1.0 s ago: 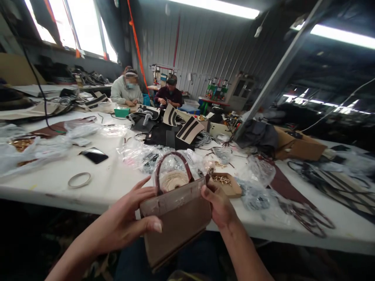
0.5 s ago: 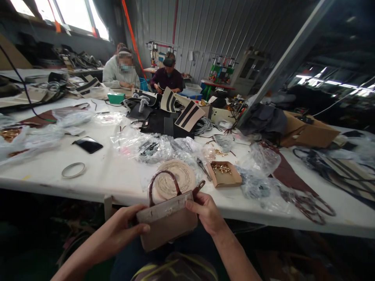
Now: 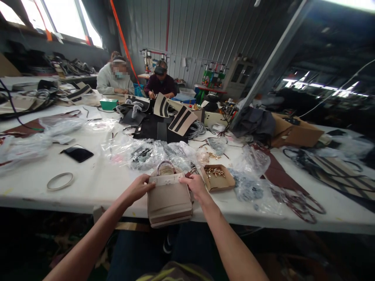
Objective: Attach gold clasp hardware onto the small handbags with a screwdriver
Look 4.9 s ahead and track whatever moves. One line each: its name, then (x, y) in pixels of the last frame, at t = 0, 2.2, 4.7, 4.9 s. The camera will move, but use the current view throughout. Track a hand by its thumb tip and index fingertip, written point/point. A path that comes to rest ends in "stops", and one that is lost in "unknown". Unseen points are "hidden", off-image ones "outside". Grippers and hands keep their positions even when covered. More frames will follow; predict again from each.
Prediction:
small beige handbag with brown handle: (169, 199) hidden (148, 202) (168, 201)
black smartphone: (77, 153) (75, 154) (91, 174) (91, 174)
right hand: (180, 178)/(184, 182) (76, 163)/(76, 151) (146, 174)/(145, 170) (178, 179)/(176, 177)

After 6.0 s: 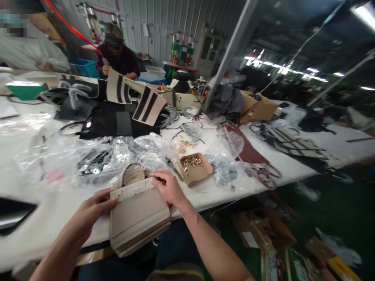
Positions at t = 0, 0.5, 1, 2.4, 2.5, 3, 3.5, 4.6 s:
small beige handbag with brown handle: (139, 215) (140, 216) (140, 217) (137, 218) (137, 218) (136, 218) (134, 217) (132, 222)
small metal clasp plate: hidden hidden hidden hidden hidden (102, 153) (137, 190) (137, 190)
left hand: (121, 196)/(118, 191) (120, 197)/(120, 193) (118, 202)/(119, 201) (112, 207)/(115, 206) (112, 207)/(116, 205) (112, 207)/(116, 206) (116, 202)/(118, 197) (122, 207)/(128, 200)
right hand: (154, 181)/(149, 176) (155, 183)/(149, 177) (111, 159)/(106, 160) (106, 154)/(105, 152) (105, 154)/(104, 153) (103, 151)/(103, 153) (142, 189)/(139, 190) (138, 187)/(136, 187)

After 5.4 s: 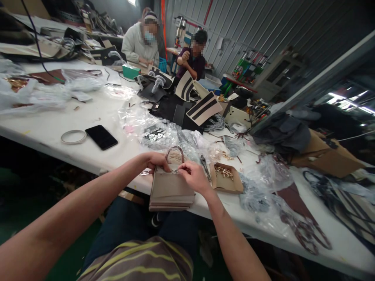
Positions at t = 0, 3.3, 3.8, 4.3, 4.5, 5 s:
metal pliers-like hand tool: (205, 168) (191, 168) (188, 167) (189, 165) (192, 168) (180, 161)
right hand: (181, 170)/(179, 171) (195, 153)/(193, 172) (190, 151)/(191, 169) (194, 148)/(194, 166) (201, 149)/(200, 168) (179, 137)/(186, 147)

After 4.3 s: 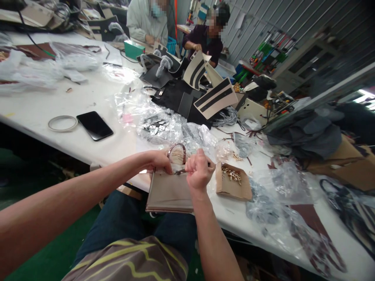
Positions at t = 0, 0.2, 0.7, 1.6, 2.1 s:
metal pliers-like hand tool: (192, 169) (196, 173) (182, 160) (190, 171) (189, 161)
right hand: (202, 149)/(199, 170) (210, 152)/(206, 174) (183, 132)/(190, 145) (201, 147)/(197, 169) (194, 128)/(198, 147)

